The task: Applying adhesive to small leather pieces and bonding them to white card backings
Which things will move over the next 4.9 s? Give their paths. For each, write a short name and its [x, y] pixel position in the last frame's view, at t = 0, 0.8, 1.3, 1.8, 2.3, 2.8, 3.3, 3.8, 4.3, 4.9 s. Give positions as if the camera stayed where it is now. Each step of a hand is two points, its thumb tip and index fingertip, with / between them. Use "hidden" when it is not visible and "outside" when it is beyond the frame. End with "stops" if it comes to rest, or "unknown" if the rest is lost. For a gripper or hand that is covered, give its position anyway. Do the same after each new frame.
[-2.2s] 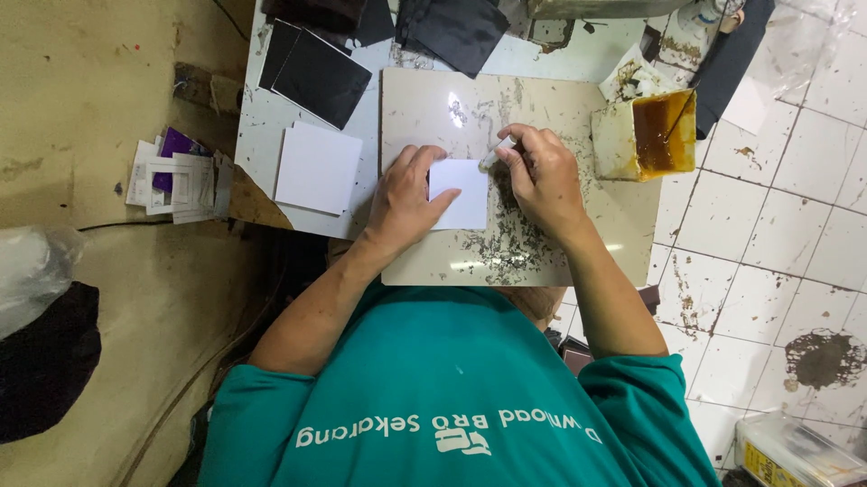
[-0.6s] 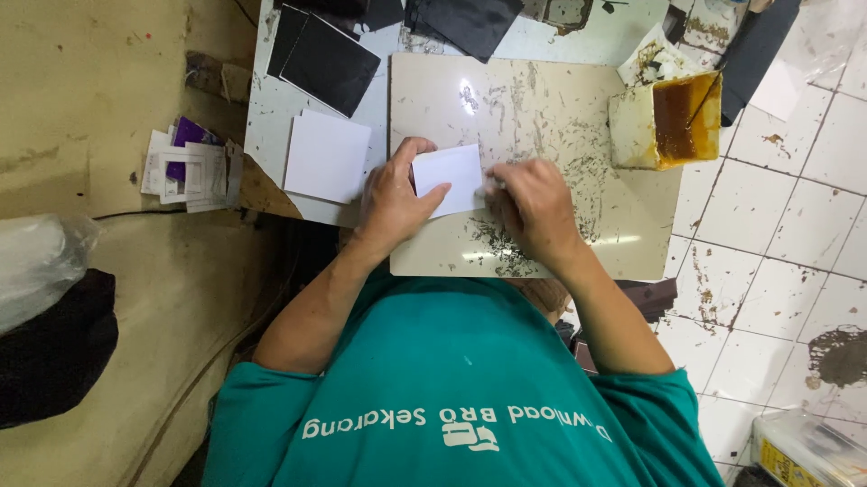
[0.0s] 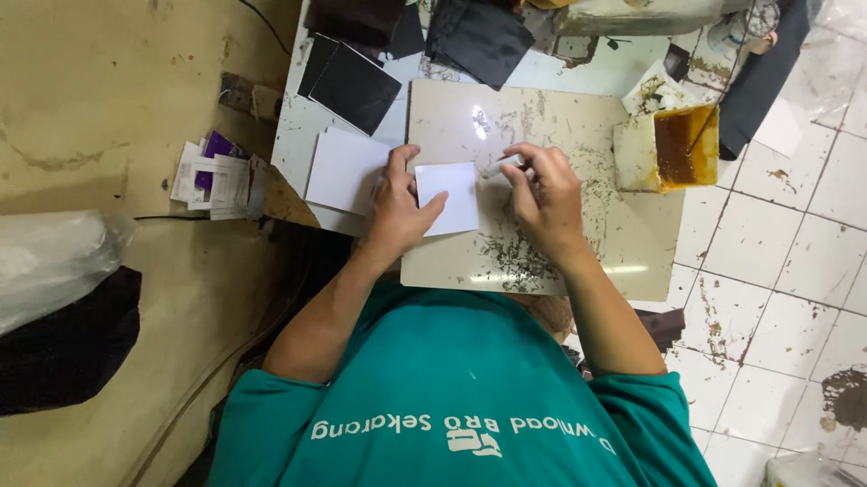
white square card: [447, 198] [447, 193] [437, 190] [437, 190] [451, 225] [414, 219] [457, 223] [461, 194] stops
white glue applicator stick: [503, 165] [502, 215] [470, 160] [474, 216] [613, 210] stops
black leather square: hidden hidden hidden hidden hidden hidden hidden hidden [483, 28] [500, 39]
left hand: [442, 197]/[413, 151] [440, 189]/[416, 165] [429, 201]/[397, 163] [426, 197]/[396, 162] [447, 219]/[447, 189] [413, 216]/[408, 188] [457, 219]/[452, 191] [472, 135]/[468, 117] [489, 71]/[490, 54] [494, 61]/[496, 46]
right hand: [503, 166]/[504, 155] [502, 214]/[500, 203] [473, 161]/[473, 151] [477, 213]/[475, 205] [608, 220]/[614, 218] [475, 252]/[479, 199] [500, 242]/[515, 193] [527, 204]/[530, 193] [531, 200]/[542, 184] [533, 201]/[540, 184]

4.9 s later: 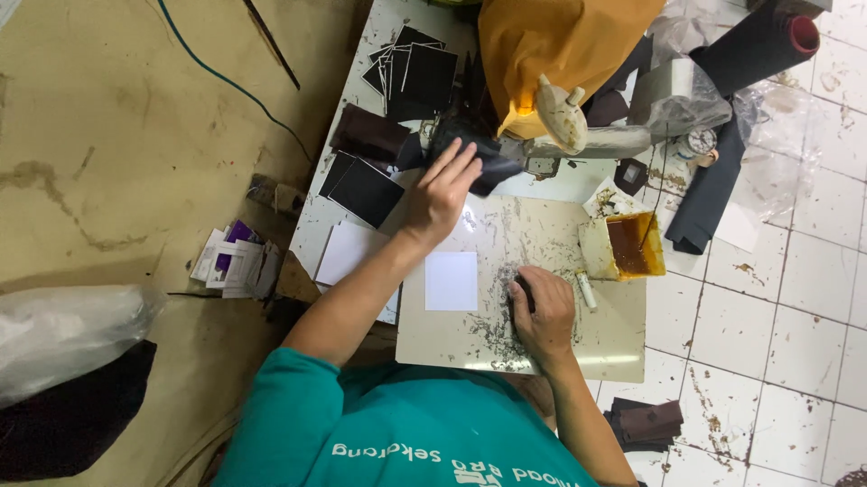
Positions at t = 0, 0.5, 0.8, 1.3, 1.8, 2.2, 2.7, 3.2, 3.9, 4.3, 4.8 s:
black leather square: [481, 160] [453, 319] [448, 309] [449, 276] [449, 271] [449, 272] [449, 272] [446, 273] [444, 273] [443, 268] [453, 267]
left hand: [477, 174]/[478, 164] [454, 335]/[451, 274] [431, 308]/[424, 313] [433, 274]/[423, 284] [435, 270]/[422, 282] [436, 271]/[422, 282] [418, 264]/[400, 258] [417, 271]/[420, 259] [423, 267]/[426, 262] [429, 273]/[431, 254] [468, 296]/[453, 247]
right hand: [512, 284]/[518, 271] [464, 330]/[463, 333] [460, 305]/[483, 320] [467, 266]/[479, 279] [466, 263]/[480, 278] [465, 263]/[479, 278] [482, 261]/[494, 252] [477, 275]/[489, 267] [466, 287]/[481, 286] [455, 254]/[483, 239] [486, 238]/[511, 205]

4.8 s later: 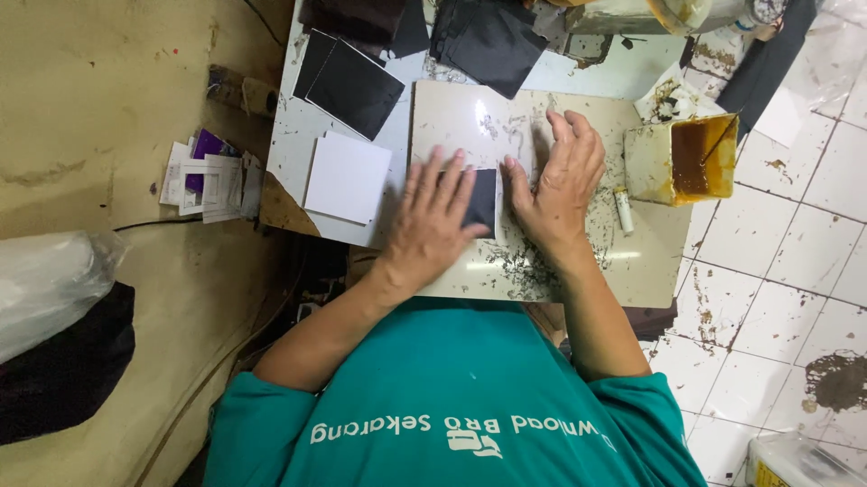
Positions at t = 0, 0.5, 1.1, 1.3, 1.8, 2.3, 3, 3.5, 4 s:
black leather square: [475, 199] [469, 204] [451, 251] [451, 251] [451, 251] [451, 251] [451, 188] [368, 114] [368, 114]
left hand: [490, 227]/[473, 168] [488, 324]/[492, 248] [401, 277]/[393, 277] [402, 278]/[397, 277] [385, 245]/[382, 221] [425, 211]/[409, 181] [421, 182]/[403, 164] [347, 127]/[307, 98] [577, 286]/[579, 222]
right hand: [515, 155]/[552, 111] [498, 162]/[529, 117] [394, 203]/[398, 135] [400, 160]/[420, 68] [443, 218]/[469, 122] [518, 205]/[520, 175] [536, 213]/[519, 199] [537, 209]/[523, 186] [633, 270]/[595, 139]

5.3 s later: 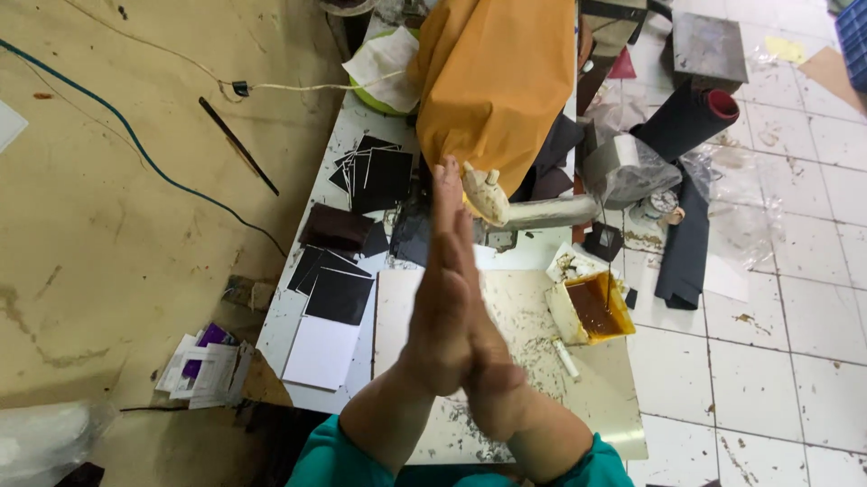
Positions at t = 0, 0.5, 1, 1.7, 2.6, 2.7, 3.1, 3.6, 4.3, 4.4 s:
white glue applicator stick: [566, 360] hidden hidden hidden [563, 360] [566, 360] [550, 366] [533, 369] [533, 376] [534, 376]
black leather square: [339, 296] [339, 296] [339, 296] [339, 296] [339, 296] [339, 296] [339, 296] [339, 290] [317, 274] [317, 274]
left hand: [473, 279]/[460, 187] [573, 367]/[546, 218] [684, 266]/[601, 166] [625, 347]/[605, 255] [347, 369]/[314, 339] [326, 365]/[280, 342] [347, 356]/[281, 320] [345, 318]/[296, 272] [306, 327]/[260, 305] [302, 306]/[256, 286]
right hand: [508, 326]/[463, 241] [597, 249]/[517, 183] [673, 243]/[592, 165] [674, 231]/[596, 168] [539, 379]/[563, 373] [549, 375]/[571, 372] [541, 373]/[556, 376] [528, 375]/[536, 374] stops

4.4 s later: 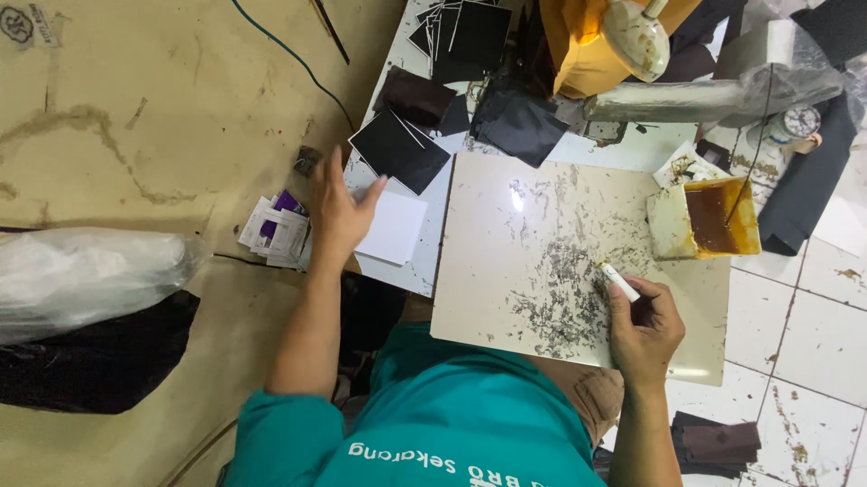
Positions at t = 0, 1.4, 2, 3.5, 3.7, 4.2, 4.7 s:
white glue applicator stick: [619, 281] [734, 224] [670, 289] [593, 257] [570, 245] [532, 250] [589, 268]
white square card: [393, 226] [483, 260] [514, 262] [511, 257] [502, 271] [495, 278] [503, 273]
left hand: [381, 172]/[334, 146] [477, 253]/[469, 208] [508, 251]/[497, 227] [504, 252]/[483, 221] [495, 274]/[486, 224] [489, 279]/[493, 246] [494, 266]/[478, 234]
right hand: [613, 283]/[627, 281] [756, 227]/[740, 191] [675, 295]/[661, 249] [589, 263]/[591, 233] [573, 246]/[579, 219] [533, 253]/[529, 226] [587, 269]/[597, 240]

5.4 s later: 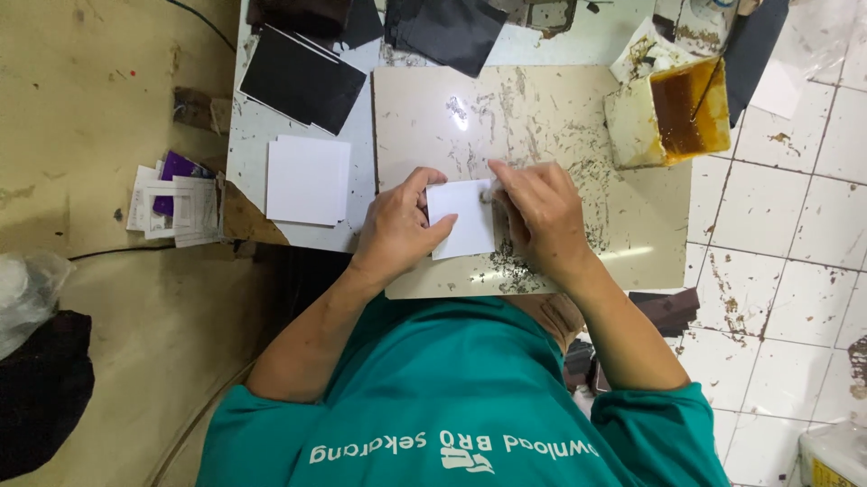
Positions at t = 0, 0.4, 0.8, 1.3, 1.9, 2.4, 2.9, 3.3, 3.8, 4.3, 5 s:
white glue applicator stick: [494, 191] [531, 232] [506, 176] [489, 220] [617, 190] stops
white square card: [461, 218] [463, 218] [454, 211] [455, 212] [477, 226] [475, 219] stops
black leather square: hidden hidden hidden hidden hidden hidden [459, 22] [463, 14] [460, 16] [469, 61] [485, 252]
black leather square: hidden hidden hidden hidden hidden hidden hidden hidden [460, 50] [441, 90] [441, 90]
left hand: [450, 223]/[444, 183] [453, 212]/[435, 184] [449, 229]/[423, 175] [446, 228]/[427, 183] [472, 224]/[480, 190] [464, 125]/[469, 86] [455, 47]/[454, 29] [453, 41]/[455, 34] [445, 38]/[443, 32] [451, 51]/[452, 49] [457, 255]/[453, 264]
right hand: [496, 192]/[487, 165] [535, 234]/[530, 206] [511, 182]/[507, 149] [493, 219]/[485, 199] [616, 202]/[632, 203] [611, 199]/[627, 199] [612, 201]/[633, 196] [612, 204]/[633, 198] [614, 206]/[631, 199] [614, 210]/[630, 205] [506, 250]/[522, 267]

